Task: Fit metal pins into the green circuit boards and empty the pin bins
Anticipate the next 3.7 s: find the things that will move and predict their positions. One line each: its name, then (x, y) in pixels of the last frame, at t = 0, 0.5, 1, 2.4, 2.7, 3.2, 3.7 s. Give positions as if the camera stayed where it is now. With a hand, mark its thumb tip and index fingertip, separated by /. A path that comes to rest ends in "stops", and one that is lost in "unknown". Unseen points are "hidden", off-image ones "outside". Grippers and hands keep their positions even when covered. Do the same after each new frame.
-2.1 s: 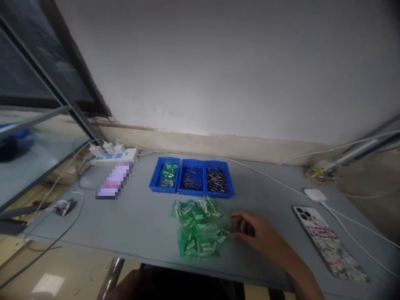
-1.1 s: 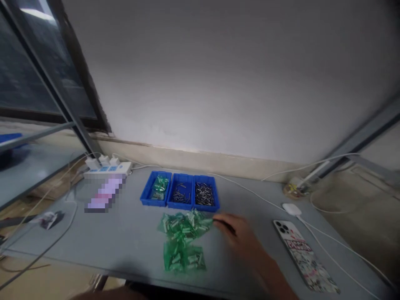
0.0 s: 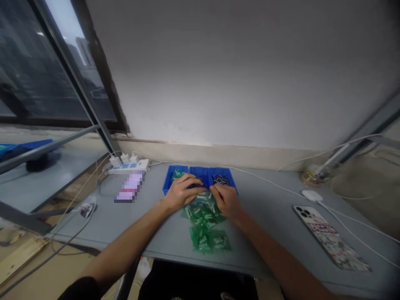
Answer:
small green bag of metal parts: (204, 196) (202, 189) (204, 185) (207, 189) (211, 191) (213, 188) (188, 168)
left hand: (198, 192)/(206, 189) (203, 192)/(205, 187) (201, 188)/(199, 183) (200, 187)/(207, 185) (205, 193)/(208, 190) (203, 190)/(208, 189) (183, 169)/(183, 168)
right hand: (211, 187)/(210, 194) (209, 190)/(206, 190) (211, 191)/(209, 186) (219, 195)/(212, 190) (222, 192)/(217, 191) (222, 191)/(219, 189) (216, 196)/(214, 193)

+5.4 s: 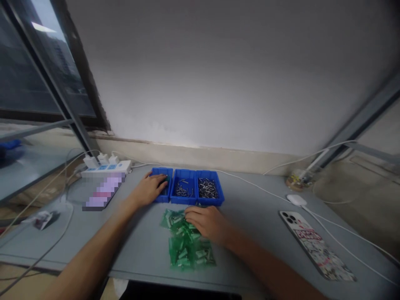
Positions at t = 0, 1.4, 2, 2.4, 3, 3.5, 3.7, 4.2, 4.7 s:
small green bag of metal parts: (186, 217) (194, 196) (194, 198) (192, 197) (193, 198) (192, 197) (191, 198) (189, 191) (164, 184)
left hand: (167, 182)/(169, 179) (188, 200)/(192, 192) (186, 198)/(188, 193) (184, 195)/(187, 195) (188, 198)/(191, 194) (187, 197)/(185, 195) (186, 195)/(188, 195) (184, 191)/(185, 189) (162, 182)/(161, 182)
right hand: (190, 220)/(183, 223) (200, 205)/(198, 195) (203, 201)/(201, 190) (203, 201)/(197, 197) (202, 202)/(197, 201) (203, 204)/(194, 200) (201, 203)/(194, 199) (202, 203)/(198, 203) (200, 206)/(197, 207)

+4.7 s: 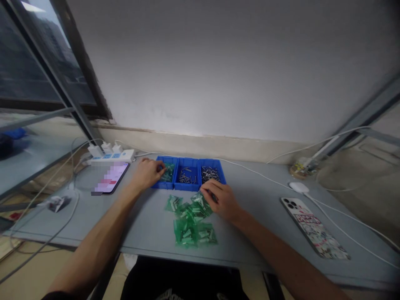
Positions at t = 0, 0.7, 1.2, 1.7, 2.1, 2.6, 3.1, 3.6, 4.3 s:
small green bag of metal parts: (175, 204) (172, 204) (182, 182) (195, 181) (191, 188) (189, 184) (191, 182) (190, 182) (188, 186)
left hand: (165, 169)/(165, 170) (169, 164)/(173, 161) (177, 170)/(187, 165) (184, 186)/(190, 183) (185, 189)/(191, 184) (185, 186)/(184, 182) (183, 182)/(188, 179) (184, 184)/(185, 181) (183, 182)/(189, 179)
right hand: (203, 191)/(200, 192) (169, 218)/(177, 206) (188, 182)/(187, 186) (202, 182)/(204, 182) (203, 195)/(196, 186) (199, 187)/(196, 182) (204, 188)/(198, 181) stops

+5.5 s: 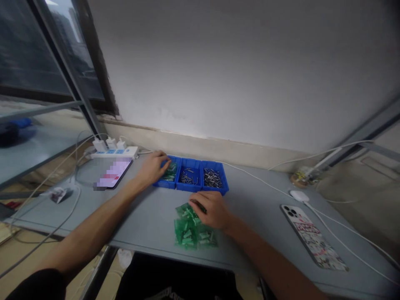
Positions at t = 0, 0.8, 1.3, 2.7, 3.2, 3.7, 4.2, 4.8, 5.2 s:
small green bag of metal parts: hidden hidden hidden (200, 206) (195, 188) (197, 186) (196, 182) (196, 184) (183, 168)
left hand: (171, 161)/(170, 163) (172, 168)/(173, 167) (173, 169)/(176, 166) (194, 202)/(201, 201) (188, 182)/(189, 183) (191, 190)/(194, 183) (188, 183)/(192, 182) (190, 186)/(194, 181) (178, 165)/(178, 165)
right hand: (192, 204)/(189, 203) (186, 217)/(181, 208) (186, 212)/(182, 206) (200, 192)/(195, 195) (202, 194)/(193, 188) (201, 190)/(204, 178) (205, 190)/(199, 188) (201, 189)/(200, 187) (191, 202)/(189, 201)

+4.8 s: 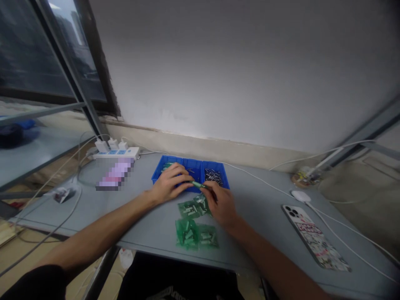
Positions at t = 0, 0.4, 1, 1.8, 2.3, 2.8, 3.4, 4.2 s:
small green bag of metal parts: (198, 184) (184, 168) (171, 172) hidden hidden hidden hidden hidden
small green bag of metal parts: (188, 208) (188, 208) (187, 211) (190, 199) (200, 196) (192, 188) (195, 188) (195, 192)
left hand: (191, 186)/(195, 181) (179, 166)/(179, 165) (168, 166)/(173, 168) (182, 176)/(189, 173) (191, 190)/(196, 188) (189, 183)/(193, 181) (193, 192)/(196, 188) (190, 192)/(195, 190)
right hand: (202, 189)/(201, 187) (192, 202)/(190, 201) (185, 225)/(181, 207) (198, 193)/(194, 194) (206, 185)/(204, 183) (197, 197)/(196, 191) (200, 191)/(199, 193) (196, 195)/(200, 187)

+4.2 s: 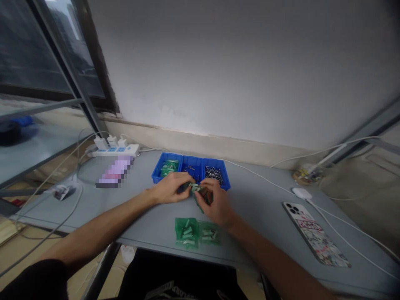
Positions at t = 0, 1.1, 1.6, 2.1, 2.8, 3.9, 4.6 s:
small green bag of metal parts: (196, 189) (197, 181) (168, 153) (171, 165) stops
small green bag of metal parts: (187, 230) (187, 230) (187, 230) (186, 227) (193, 197) (195, 189) (189, 190)
left hand: (190, 189)/(195, 187) (194, 187)/(193, 186) (167, 153)/(166, 155) (167, 156)/(167, 155) (177, 164)/(184, 158) (194, 187)/(193, 189) (188, 193)/(191, 193)
right hand: (197, 193)/(200, 184) (203, 184)/(203, 188) (190, 202)/(190, 198) (185, 246)/(186, 218) (194, 190)/(193, 193) (197, 188)/(200, 195) (193, 194)/(195, 192)

